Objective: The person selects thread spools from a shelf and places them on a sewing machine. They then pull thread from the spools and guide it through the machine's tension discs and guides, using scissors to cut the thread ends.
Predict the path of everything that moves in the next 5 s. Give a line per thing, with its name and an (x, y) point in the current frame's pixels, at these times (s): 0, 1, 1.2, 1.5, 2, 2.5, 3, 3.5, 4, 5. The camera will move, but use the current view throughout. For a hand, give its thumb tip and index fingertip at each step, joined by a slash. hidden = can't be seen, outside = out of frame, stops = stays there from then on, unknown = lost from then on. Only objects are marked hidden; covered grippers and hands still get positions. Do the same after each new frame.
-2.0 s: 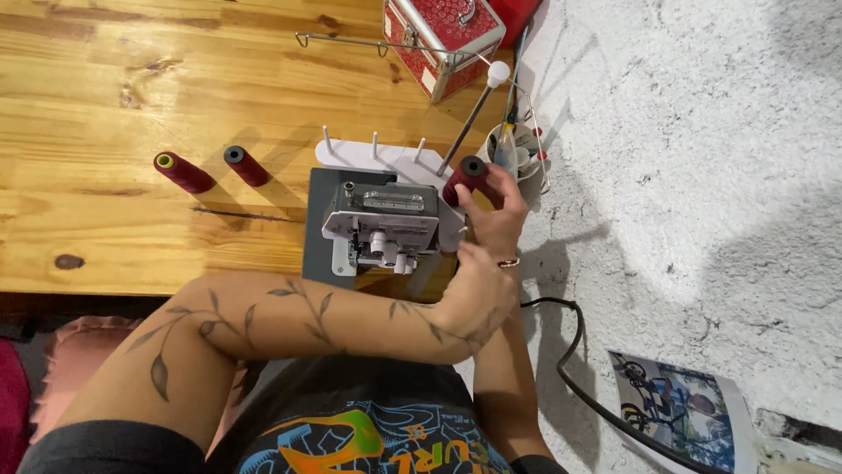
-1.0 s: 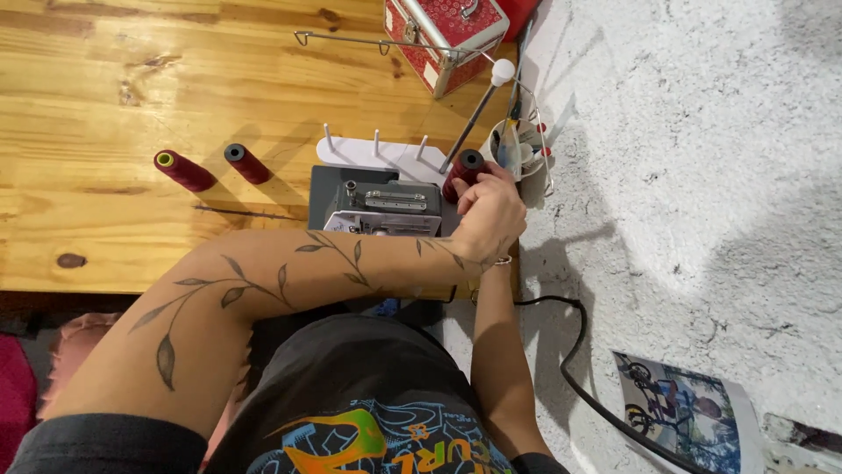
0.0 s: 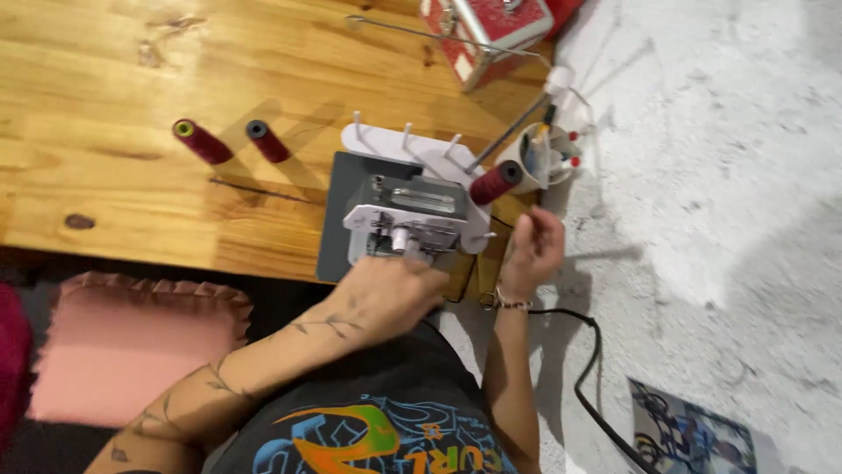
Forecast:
dark red thread spool with black core: (267, 141) (228, 132) (188, 154) (116, 115) outside outside outside outside (443, 79) (433, 115)
left hand: (437, 298)/(434, 291) (238, 128)/(245, 125) (186, 154)/(223, 137) (107, 125)/(161, 103) outside outside outside outside (430, 101)/(468, 72) outside/(500, 16)
right hand: (522, 216)/(534, 212) (376, 245)/(372, 256) (231, 198)/(270, 132) (186, 159)/(186, 167) outside outside (217, 32)/(243, 3) outside outside outside

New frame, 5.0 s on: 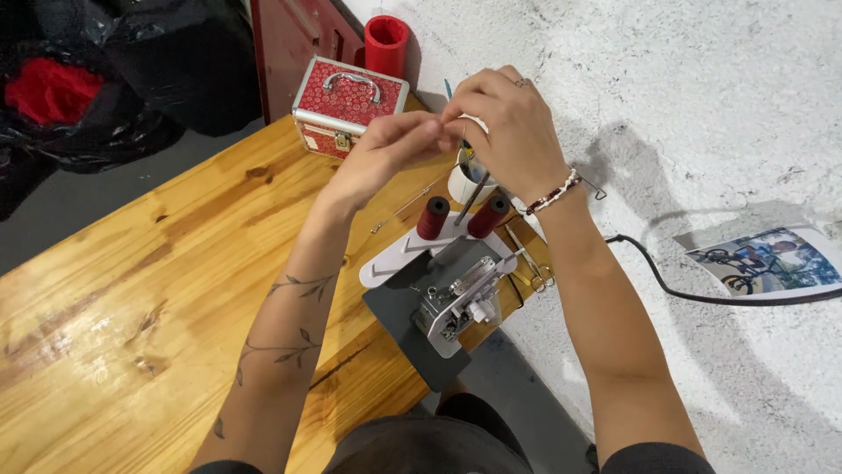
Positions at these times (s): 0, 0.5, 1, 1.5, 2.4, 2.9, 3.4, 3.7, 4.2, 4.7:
left hand: (437, 126)/(456, 139) (449, 125)/(452, 134) (459, 142)/(460, 145) (468, 148)/(466, 149) (463, 148)/(469, 144) (502, 190)/(519, 172) (535, 175)/(545, 174) (542, 164)/(554, 155) (536, 122)/(547, 122) (545, 136)/(549, 140)
right hand: (447, 120)/(448, 123) (463, 164)/(488, 154) (483, 188)/(491, 181) (508, 197)/(517, 192) (483, 161)/(498, 159) (526, 189)/(545, 201) (550, 166)/(570, 144) (548, 138)/(560, 97) (560, 104)/(556, 80) (537, 119)/(534, 90)

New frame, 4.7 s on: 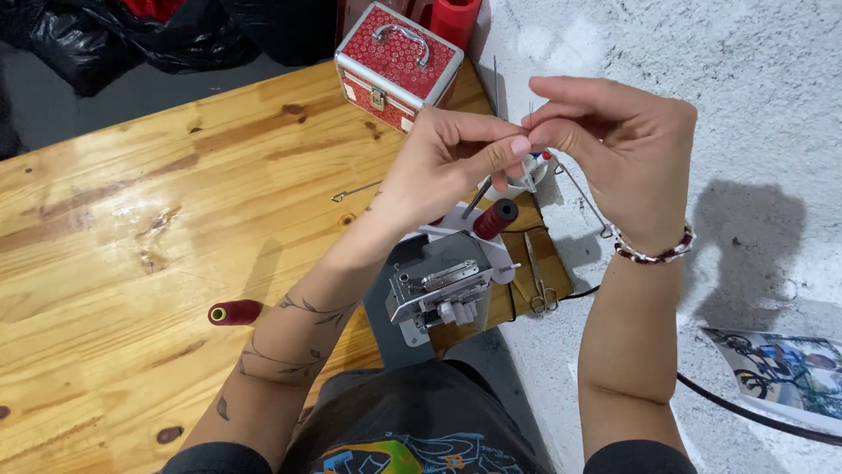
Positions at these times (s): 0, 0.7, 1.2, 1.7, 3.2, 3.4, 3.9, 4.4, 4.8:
left hand: (527, 146)/(538, 153) (479, 195)/(491, 206) (468, 178)/(488, 190) (497, 231)/(501, 232) (474, 226)/(476, 234) (480, 226)/(480, 232) (471, 213)/(467, 216) (480, 208)/(477, 219) (493, 235)/(491, 239)
right hand: (529, 124)/(536, 88) (555, 156)/(544, 168) (516, 205)/(507, 205) (506, 215)/(493, 227) (468, 236)/(486, 232) (485, 230)/(489, 232) (537, 237)/(532, 249) (567, 249)/(557, 256) (597, 266)/(592, 266)

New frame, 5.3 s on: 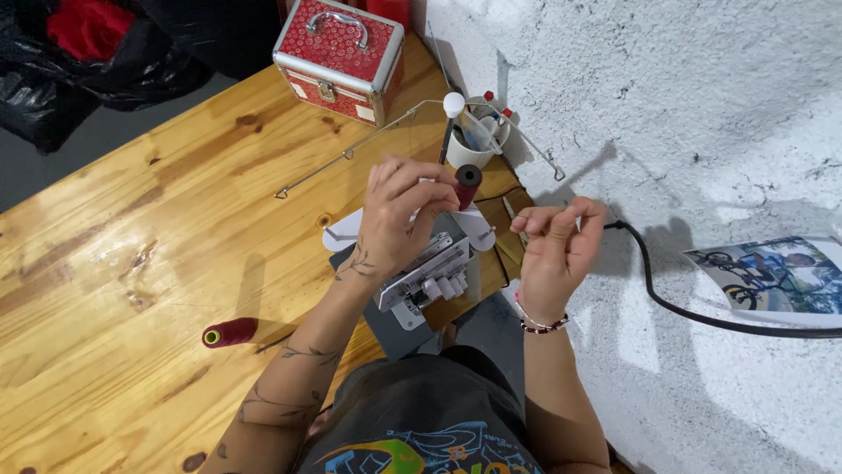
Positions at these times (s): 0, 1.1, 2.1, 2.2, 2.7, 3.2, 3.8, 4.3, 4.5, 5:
metal scissors: (513, 219) (513, 219) (523, 245) (529, 250) (494, 301) (497, 273) (490, 266) (496, 263) (539, 245) (508, 238)
left hand: (458, 193)/(457, 199) (482, 212)/(478, 209) (497, 210)/(499, 210) (497, 209)/(499, 210) (497, 210)/(501, 211) (501, 212)/(507, 209) (498, 209)/(503, 212) (496, 210)/(502, 211) (491, 208)/(495, 210) (478, 213)/(475, 212)
right hand: (574, 214)/(568, 213) (560, 218)/(556, 221) (529, 268)/(538, 261) (532, 269)/(540, 268) (518, 372)/(476, 348) (484, 332)/(474, 316) (462, 318)/(469, 314) (467, 298)/(489, 319) (507, 262)/(513, 293) (523, 261)/(524, 262)

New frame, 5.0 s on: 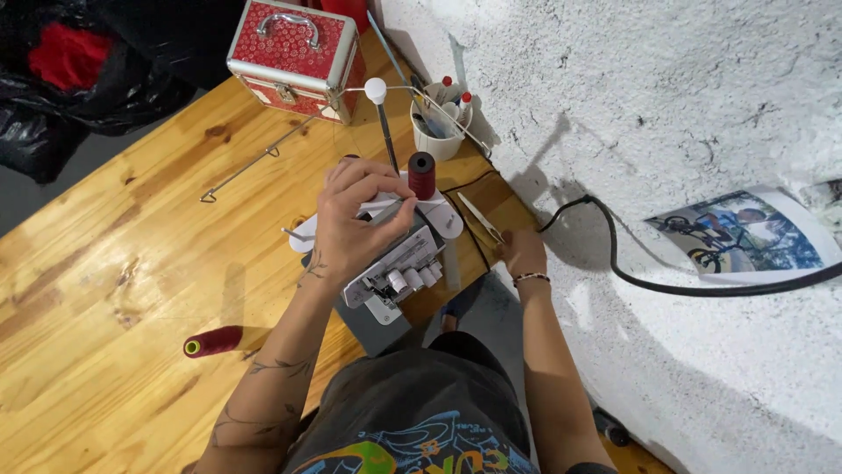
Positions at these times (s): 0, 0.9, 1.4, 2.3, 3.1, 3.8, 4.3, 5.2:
dark red thread spool with black core: (350, 159) (350, 159) (350, 159) (345, 176) (348, 175) (355, 177) stops
left hand: (415, 198)/(411, 197) (421, 223)/(412, 190) (290, 211)/(290, 199) (361, 179)/(342, 150) (360, 178)/(347, 153) (362, 185)/(364, 150) (380, 181)/(350, 159) (380, 178)/(357, 162)
right hand: (502, 246)/(503, 246) (548, 290)/(551, 283) (444, 201)/(442, 193) (363, 165)/(349, 150) (396, 140)/(400, 143) (403, 136)/(402, 145) (382, 143)/(381, 146) (373, 152)/(373, 156)

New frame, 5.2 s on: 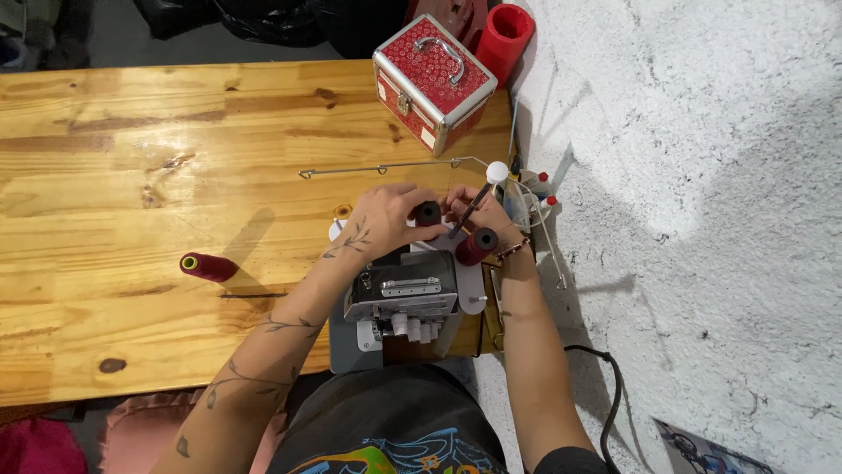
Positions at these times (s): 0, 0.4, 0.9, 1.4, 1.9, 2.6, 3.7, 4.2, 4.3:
dark red thread spool with yellow core: (209, 267) (209, 267) (209, 267) (209, 267) (209, 267) (209, 267) (209, 267) (193, 265) (170, 281)
left hand: (442, 228)/(432, 203) (441, 229)/(431, 194) (434, 233)/(444, 202) (442, 233)/(416, 203) (444, 235)/(419, 200) (321, 279)/(311, 268) (164, 295)/(150, 268) (191, 259)/(192, 235) (143, 269)/(185, 239)
right hand: (447, 199)/(445, 201) (436, 208)/(439, 213) (444, 201)/(445, 211) (445, 200)/(445, 204) (456, 199)/(442, 212) (529, 235)/(508, 244) (224, 313)/(231, 304) (216, 299)/(221, 296) (224, 299)/(230, 296)

